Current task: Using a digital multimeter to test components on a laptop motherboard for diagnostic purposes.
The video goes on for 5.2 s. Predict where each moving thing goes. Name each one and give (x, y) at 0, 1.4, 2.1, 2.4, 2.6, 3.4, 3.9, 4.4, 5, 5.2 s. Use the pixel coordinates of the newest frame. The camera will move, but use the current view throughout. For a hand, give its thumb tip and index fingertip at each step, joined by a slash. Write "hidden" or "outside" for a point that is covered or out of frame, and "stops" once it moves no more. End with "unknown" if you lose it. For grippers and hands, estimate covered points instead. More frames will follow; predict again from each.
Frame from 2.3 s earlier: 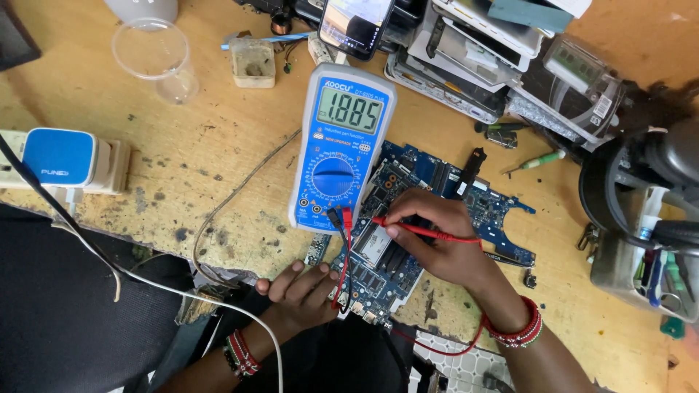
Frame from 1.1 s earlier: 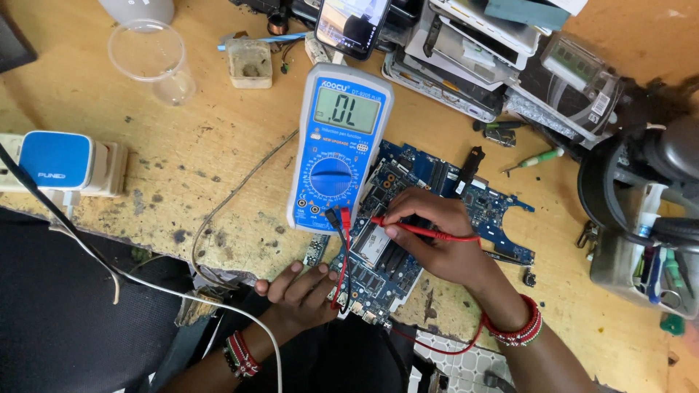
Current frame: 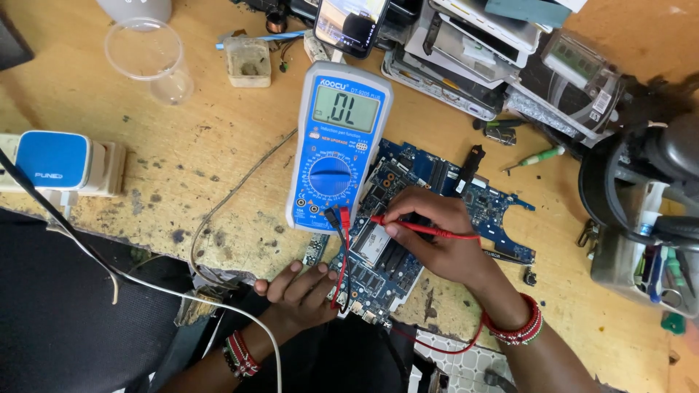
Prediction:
red multimeter test probe: (408, 227) (406, 224) (405, 224) (405, 225) (405, 225) (431, 197) (433, 190) stops
right hand: (385, 225)/(383, 224) (386, 224)/(383, 223) (385, 225)/(382, 224) (384, 225)/(382, 224) (384, 226)/(381, 224) (413, 193)/(412, 184) (413, 186)/(417, 175) stops

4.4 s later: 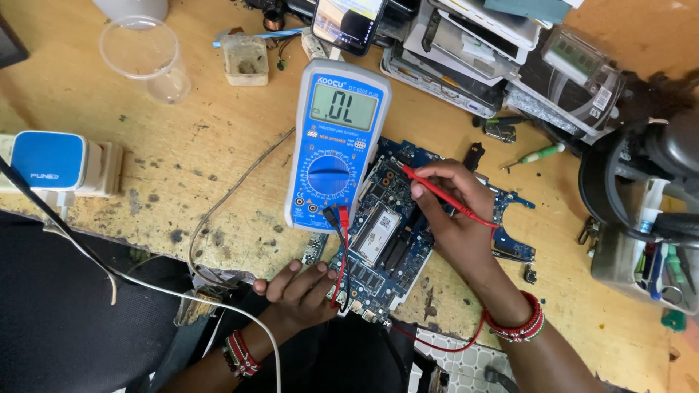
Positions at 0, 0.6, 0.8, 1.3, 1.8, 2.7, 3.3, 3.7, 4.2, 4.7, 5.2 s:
right hand: (412, 186)/(414, 175) (411, 187)/(413, 176) (410, 187)/(411, 175) (407, 189)/(407, 177) (405, 191)/(404, 179) stops

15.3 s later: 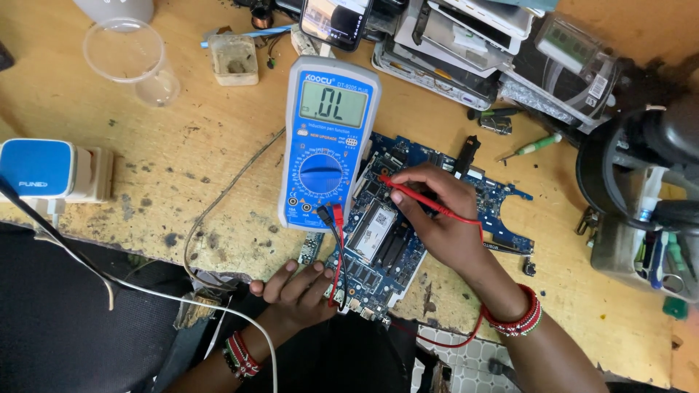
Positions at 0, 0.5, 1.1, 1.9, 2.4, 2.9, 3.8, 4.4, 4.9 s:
red multimeter test probe: (412, 194) (412, 204) (411, 202) (414, 198) (424, 196) (426, 196) (428, 199) (429, 196) (432, 194)
left hand: (330, 296)/(329, 271) (331, 295)/(330, 270) (330, 294)/(327, 271) (325, 291)/(330, 274) (319, 286)/(330, 274) stops
right hand: (392, 193)/(391, 182) (392, 199)/(385, 178) (394, 200)/(388, 178) (395, 194)/(390, 174) (409, 190)/(388, 180) (399, 192)/(392, 181) (397, 200)/(391, 189) (400, 195)/(394, 182) (406, 189)/(398, 177)

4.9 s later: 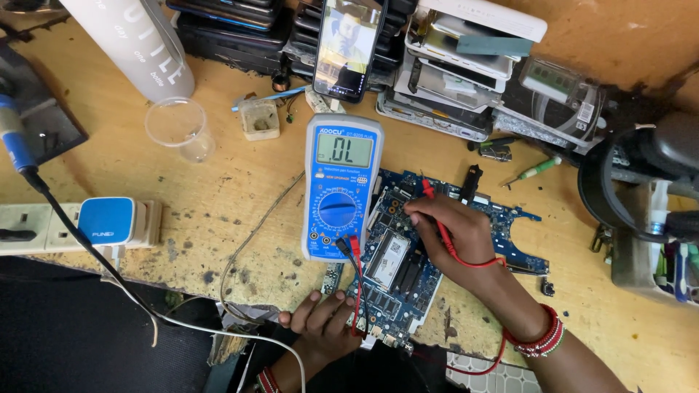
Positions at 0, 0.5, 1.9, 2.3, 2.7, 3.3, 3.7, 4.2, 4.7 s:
red multimeter test probe: (438, 219) (438, 220) (443, 218) (451, 213) (443, 219) (434, 225) (437, 219) (445, 214) (435, 222)
right hand: (414, 217)/(405, 207) (413, 218)/(405, 209) (419, 211)/(410, 204) (427, 205)/(419, 197) (418, 212)/(410, 205) (407, 224)/(401, 216) (412, 216)/(405, 208) (418, 208)/(410, 201) (410, 221)/(403, 213)

